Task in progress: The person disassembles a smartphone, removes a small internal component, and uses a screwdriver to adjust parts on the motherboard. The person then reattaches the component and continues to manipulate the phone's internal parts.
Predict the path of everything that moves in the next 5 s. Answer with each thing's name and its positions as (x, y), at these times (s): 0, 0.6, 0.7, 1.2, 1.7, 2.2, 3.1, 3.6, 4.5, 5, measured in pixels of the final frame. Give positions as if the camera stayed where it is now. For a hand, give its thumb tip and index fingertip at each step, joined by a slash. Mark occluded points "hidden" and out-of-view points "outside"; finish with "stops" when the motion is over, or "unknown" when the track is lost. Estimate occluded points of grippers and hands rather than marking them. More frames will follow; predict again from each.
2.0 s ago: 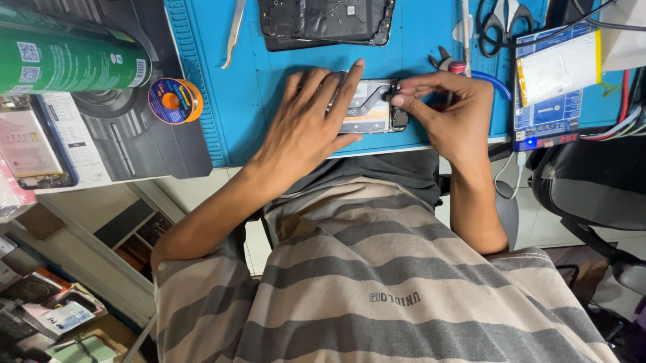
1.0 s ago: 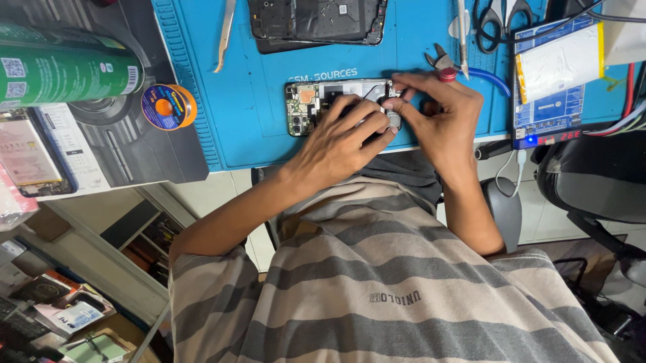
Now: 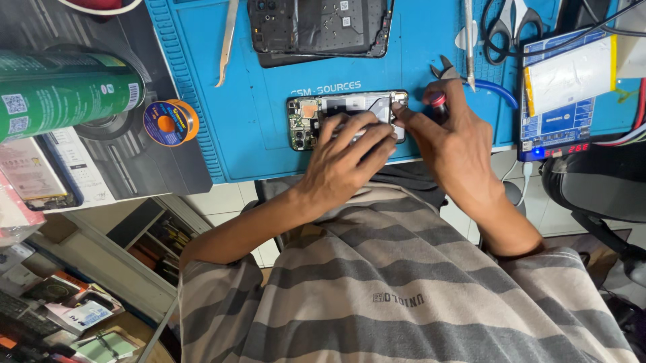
silver screwdriver with red cap: (437, 105) (448, 99) (461, 97) (501, 100) (499, 85) (445, 37) (453, 24) (455, 64) (470, 113) (458, 149)
left hand: (383, 158)/(392, 142) (388, 161)/(387, 140) (396, 172)/(386, 141) (403, 176)/(389, 128) (399, 169)/(390, 120) (406, 172)/(399, 118) (400, 162)/(394, 126) (386, 130)/(374, 108) (366, 134)/(376, 133) (370, 128)/(369, 122)
right hand: (406, 129)/(401, 111) (402, 129)/(416, 96) (399, 128)/(419, 88) (470, 86)/(469, 73) (518, 62)/(516, 50) (465, 6)/outside outside (478, 45)/(511, 25) (502, 98)/(557, 88) (455, 154)/(535, 154)

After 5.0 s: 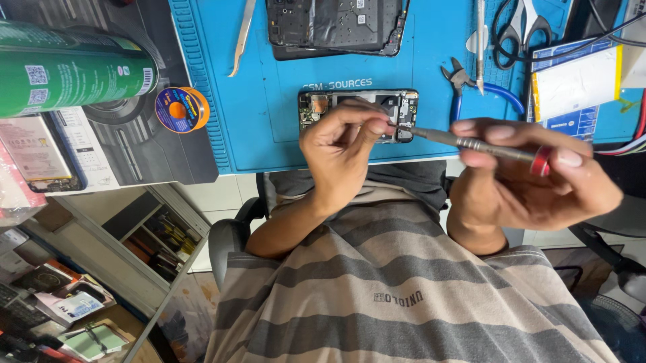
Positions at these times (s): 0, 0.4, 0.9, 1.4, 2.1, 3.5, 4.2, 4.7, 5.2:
opened smartphone: (358, 115) (358, 115) (355, 118) (355, 119) (355, 118) (355, 119) (366, 115) (364, 122) (355, 132)
silver screwdriver with red cap: (474, 145) (493, 124) (447, 108) (436, 113) (424, 127) (424, 125) (501, 60) (436, 29) (441, 65)
left hand: (382, 123)/(381, 116) (405, 126)/(402, 105) (401, 146)/(400, 114) (400, 146)/(397, 114) (401, 142)/(404, 107) (398, 143)/(401, 110) (386, 161)/(397, 80) (375, 147)/(385, 91) (375, 145)/(376, 117)
right hand: (470, 150)/(554, 152) (476, 117)/(576, 123) (435, 116)/(482, 93) (424, 115)/(458, 97) (410, 130)/(443, 125) (409, 141)/(439, 123) (529, 34)/(576, 19) (431, 38)/(444, 21) (404, 144)/(416, 111)

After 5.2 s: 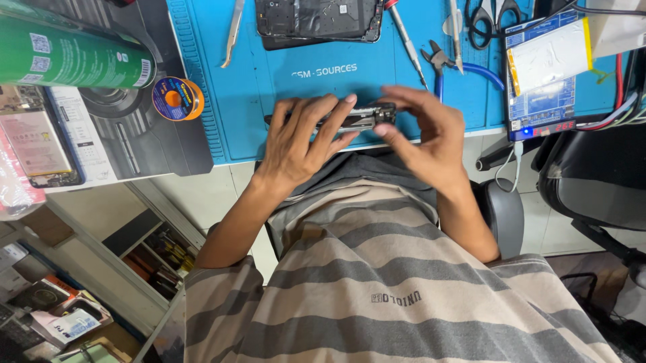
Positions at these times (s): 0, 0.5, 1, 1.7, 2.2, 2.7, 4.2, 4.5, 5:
opened smartphone: (335, 117) (330, 127) (344, 122) (350, 173) (356, 179) (365, 183) (360, 196) stops
left hand: (356, 130)/(351, 97) (355, 136)/(350, 116) (360, 145)/(349, 113) (353, 232)/(312, 155) (371, 244)/(321, 169) (378, 245)/(340, 181) (388, 261)/(325, 180) (398, 259)/(310, 164) (398, 263)/(314, 170)
right hand: (380, 123)/(388, 90) (376, 134)/(383, 121) (389, 124)/(396, 108) (408, 134)/(403, 118) (406, 125)/(390, 105) (405, 131)/(392, 115) (400, 132)/(372, 122) (393, 135)/(367, 117) (398, 139)/(382, 122)

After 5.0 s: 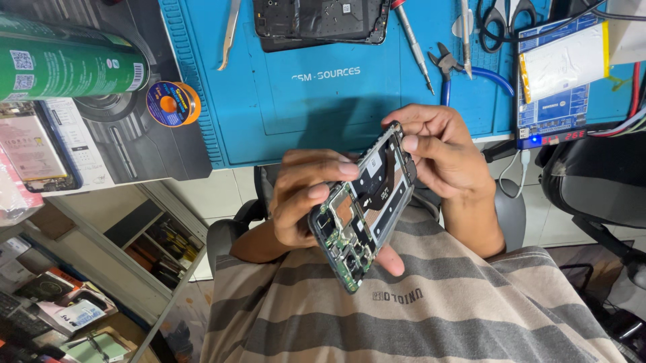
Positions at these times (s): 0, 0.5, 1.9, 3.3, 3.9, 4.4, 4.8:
opened smartphone: (363, 204) (350, 202) (399, 115) (403, 151) (403, 159) stops
left hand: (404, 274)/(319, 188) (379, 277)/(287, 185) (375, 178)/(395, 135) (381, 199)/(408, 160) (380, 196)/(414, 160) (382, 192)/(406, 174) (380, 192)/(411, 173)
right hand: (404, 141)/(388, 123) (413, 145)/(399, 127) (422, 177)/(455, 157) (403, 212)/(431, 188) (411, 210)/(442, 186) (416, 208)/(443, 187) (416, 205)/(439, 194)

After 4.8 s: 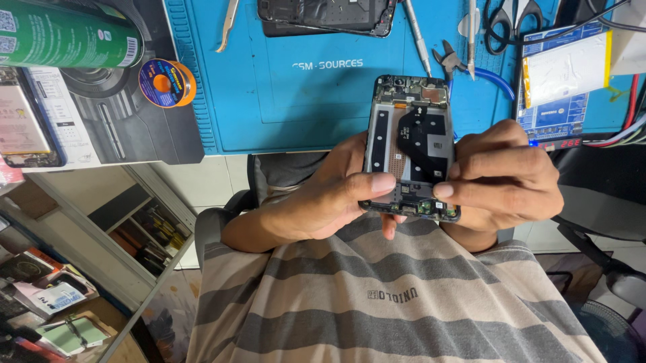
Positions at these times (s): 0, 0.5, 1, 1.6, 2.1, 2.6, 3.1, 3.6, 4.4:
opened smartphone: (411, 147) (411, 150) (413, 154) (422, 155) (429, 95) (371, 60) (326, 67) (280, 61) (316, 133)
silver screwdriver with red cap: (417, 33) (417, 33) (417, 33) (417, 33) (417, 33) (417, 33) (417, 33) (413, 37) (502, 166)
left hand: (388, 179)/(417, 162) (384, 178)/(413, 160) (373, 155)/(414, 168) (344, 140)/(402, 110) (385, 182)/(365, 68) (389, 156)/(317, 84) (383, 139)/(321, 95) (354, 109)/(274, 79) (399, 136)/(395, 76)
right hand: (421, 195)/(445, 184) (419, 189)/(452, 174) (438, 184)/(471, 169) (424, 192)/(454, 198) (411, 169)/(451, 169) (426, 146)/(447, 130) (410, 122)/(430, 104) (429, 68)/(428, 48) (459, 156)/(491, 151)

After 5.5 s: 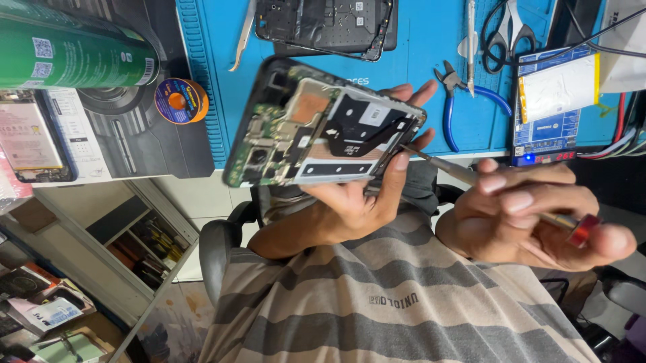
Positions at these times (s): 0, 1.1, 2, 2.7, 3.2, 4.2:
opened smartphone: (323, 126) (331, 110) (323, 104) (344, 142) (374, 151) (312, 91)
silver screwdriver with red cap: (495, 189) (502, 177) (517, 156) (423, 106) (414, 101) (482, 131)
left hand: (408, 152)/(405, 99) (413, 151)/(402, 97) (407, 142)/(356, 82) (394, 171)/(381, 78) (368, 159)/(378, 85) (382, 120)/(328, 73)
right hand: (514, 214)/(601, 226) (542, 214)/(617, 208) (477, 147)/(641, 181) (380, 123)/(395, 106) (382, 117)/(392, 94) (454, 134)/(594, 147)

